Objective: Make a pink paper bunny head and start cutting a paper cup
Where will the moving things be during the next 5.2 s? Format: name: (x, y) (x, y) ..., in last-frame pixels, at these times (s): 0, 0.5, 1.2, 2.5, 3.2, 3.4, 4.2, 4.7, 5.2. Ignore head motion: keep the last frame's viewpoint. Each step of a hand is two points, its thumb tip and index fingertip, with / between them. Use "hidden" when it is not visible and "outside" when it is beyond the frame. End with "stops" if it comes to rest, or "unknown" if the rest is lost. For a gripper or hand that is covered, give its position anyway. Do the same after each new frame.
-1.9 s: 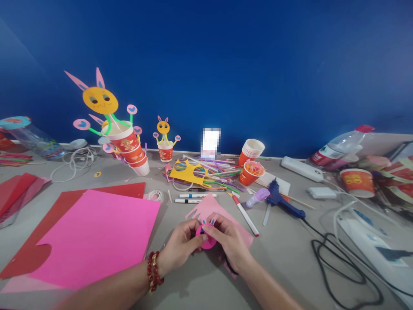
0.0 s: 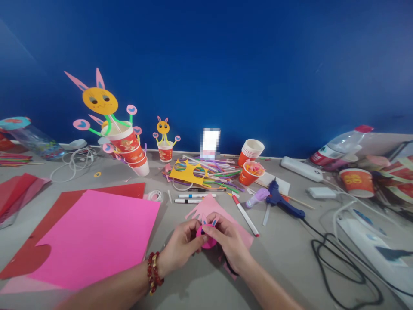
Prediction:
pink paper bunny head: (206, 236) (207, 236) (203, 230) (200, 226) (202, 227) (202, 227) (183, 239) (197, 235) (200, 234)
left hand: (210, 234)/(200, 239) (209, 234)/(200, 240) (205, 229)/(198, 232) (203, 226)/(199, 229) (200, 225)/(195, 229) (201, 226)/(196, 230) (192, 222)/(194, 239) (199, 233)/(202, 234) (201, 232)/(203, 229)
right hand: (205, 224)/(208, 228) (205, 225)/(206, 226) (231, 206)/(234, 229) (220, 218)/(221, 239) (211, 222)/(216, 233) (212, 223)/(215, 231) (210, 237)/(208, 239) (303, 205)/(297, 197) (287, 204)/(285, 196)

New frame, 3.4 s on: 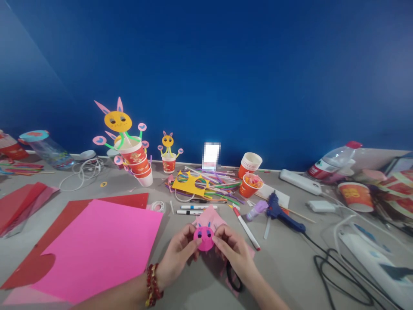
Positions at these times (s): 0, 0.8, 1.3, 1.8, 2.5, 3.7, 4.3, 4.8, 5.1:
pink paper bunny head: (204, 239) (185, 250) (199, 246) (202, 245) (191, 237) stops
blue hot glue gun: (279, 213) (279, 213) (279, 213) (279, 208) (276, 252) (224, 251) stops
left hand: (203, 237)/(198, 241) (195, 232)/(196, 250) (201, 243)/(204, 245) (203, 242)/(205, 240) (198, 238)/(210, 232) (199, 234)/(211, 230) stops
right hand: (213, 234)/(216, 243) (211, 248)/(210, 250) (301, 218)/(295, 210) (287, 217)/(285, 209) (261, 253)/(261, 246) (222, 255)/(229, 262) (221, 256)/(229, 263) (220, 255)/(228, 265) (218, 257)/(226, 265)

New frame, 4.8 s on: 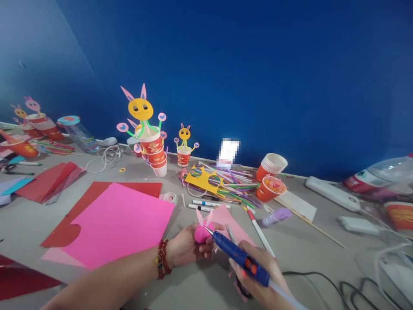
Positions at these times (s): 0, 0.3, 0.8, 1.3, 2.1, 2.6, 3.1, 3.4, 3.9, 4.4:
blue hot glue gun: (240, 256) (237, 255) (236, 254) (236, 255) (234, 254) (246, 264) (349, 220) (306, 221) (313, 227) (313, 227)
left hand: (209, 231)/(223, 228) (210, 231)/(225, 230) (212, 233)/(225, 230) (211, 232)/(225, 229) (212, 233)/(223, 228) (209, 229)/(219, 225) (210, 230)/(219, 226) (210, 229)/(219, 224) (209, 229)/(222, 227) (212, 237)/(216, 243)
right hand: (232, 257)/(240, 270) (230, 260)/(238, 269) (230, 259)/(239, 270) (229, 259)/(237, 270) (229, 259)/(238, 269) (236, 267)/(240, 269) (330, 223)/(332, 220) (315, 232)/(312, 222) (301, 240)/(295, 234) (216, 239)/(212, 239)

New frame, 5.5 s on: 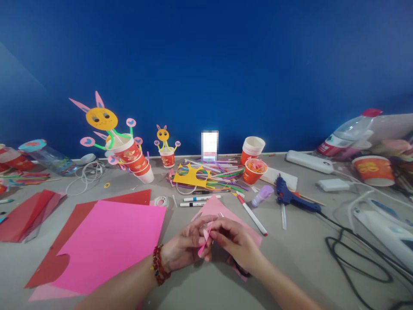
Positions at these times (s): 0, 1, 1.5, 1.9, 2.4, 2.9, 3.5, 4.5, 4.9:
pink paper bunny head: (205, 242) (210, 225) (211, 225) (197, 210) (191, 254) stops
bright pink paper sheet: (110, 243) (110, 243) (110, 243) (110, 243) (110, 243) (110, 243) (104, 251) stops
large red paper sheet: (67, 229) (67, 229) (67, 229) (67, 229) (67, 229) (67, 229) (61, 236) (55, 240) (58, 239)
left hand: (206, 243)/(216, 219) (210, 237)/(206, 226) (209, 234)/(211, 229) (193, 213)/(194, 214) (185, 253)/(185, 249) (184, 245)/(176, 258) (163, 207)/(164, 197) (150, 227)/(150, 208) (156, 238)/(152, 214)
right hand: (212, 232)/(208, 236) (216, 238)/(217, 244) (213, 239)/(209, 243) (238, 214)/(236, 218) (302, 210)/(297, 207) (257, 249)/(258, 256) (256, 247)/(254, 253) (258, 252)/(256, 253) (256, 248)/(254, 249)

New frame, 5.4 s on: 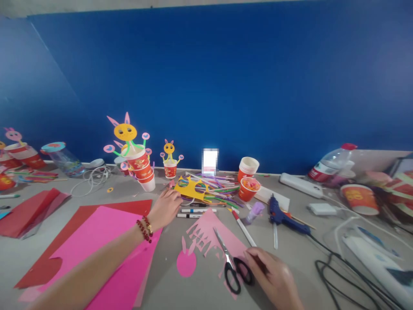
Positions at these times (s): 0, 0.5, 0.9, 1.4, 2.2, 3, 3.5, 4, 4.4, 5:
thin white tape roll: (185, 194) (186, 190) (197, 209) (194, 217) (198, 221) (202, 222) (157, 211) (149, 216) stops
small strip of white tape: hidden hidden hidden hidden hidden hidden (214, 223) (189, 251) (184, 261) (184, 259)
left hand: (179, 205)/(184, 206) (180, 191)/(181, 194) (188, 216)/(190, 217) (194, 238)/(202, 223) (194, 236)/(201, 230) (193, 234)/(203, 230) (154, 222)/(161, 215) (157, 241)/(167, 232) (168, 279)/(183, 274) (169, 282)/(183, 274)
right hand: (247, 255)/(247, 261) (248, 255)/(247, 261) (236, 257)/(231, 249) (206, 233)/(204, 231) (207, 234)/(207, 241) (210, 244)/(208, 245) (220, 224)/(219, 228) (204, 246)/(198, 251) (200, 259)/(199, 272) (199, 259)/(194, 262)

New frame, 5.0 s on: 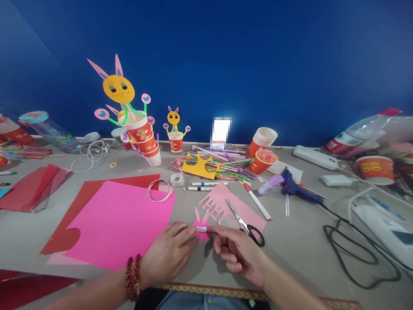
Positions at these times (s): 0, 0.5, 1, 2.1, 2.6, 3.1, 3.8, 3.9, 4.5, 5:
pink paper bunny head: (201, 230) (201, 230) (201, 229) (203, 234) (204, 238) (209, 235) (242, 210) stops
light pink paper scraps: hidden hidden hidden (217, 219) (217, 219) (217, 219) (217, 216) (217, 216) (201, 245) (252, 309)
left hand: (188, 248)/(200, 241) (189, 250)/(200, 242) (190, 250)/(202, 242) (191, 235)/(195, 223) (196, 230)/(196, 222) (208, 238)/(203, 232) (212, 212)/(215, 211) (211, 212)/(213, 214) (199, 285)/(206, 227) outside/(269, 308)
right hand: (216, 229)/(211, 232) (217, 231)/(209, 231) (216, 247)/(201, 230) (219, 250)/(210, 238) (218, 253)/(212, 240) (214, 250)/(211, 236) (243, 215)/(240, 219) stops

